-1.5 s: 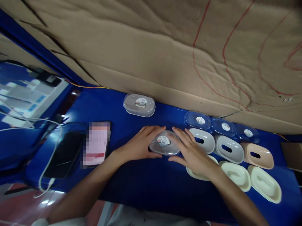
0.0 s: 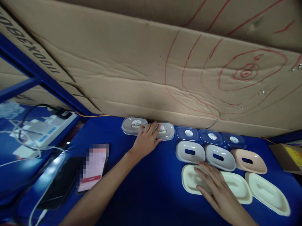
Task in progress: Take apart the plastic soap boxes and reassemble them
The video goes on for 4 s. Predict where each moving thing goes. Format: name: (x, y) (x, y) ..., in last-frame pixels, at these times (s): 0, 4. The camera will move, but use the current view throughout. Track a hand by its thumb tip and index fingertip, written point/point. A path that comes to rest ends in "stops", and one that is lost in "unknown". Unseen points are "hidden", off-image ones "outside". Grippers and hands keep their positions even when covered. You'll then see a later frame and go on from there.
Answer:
grey soap box with clear lid: (162, 131) (163, 141)
cream soap box base: (198, 180) (178, 190)
left hand: (160, 138)/(161, 125) (58, 88)/(68, 81)
right hand: (199, 187)/(193, 170) outside

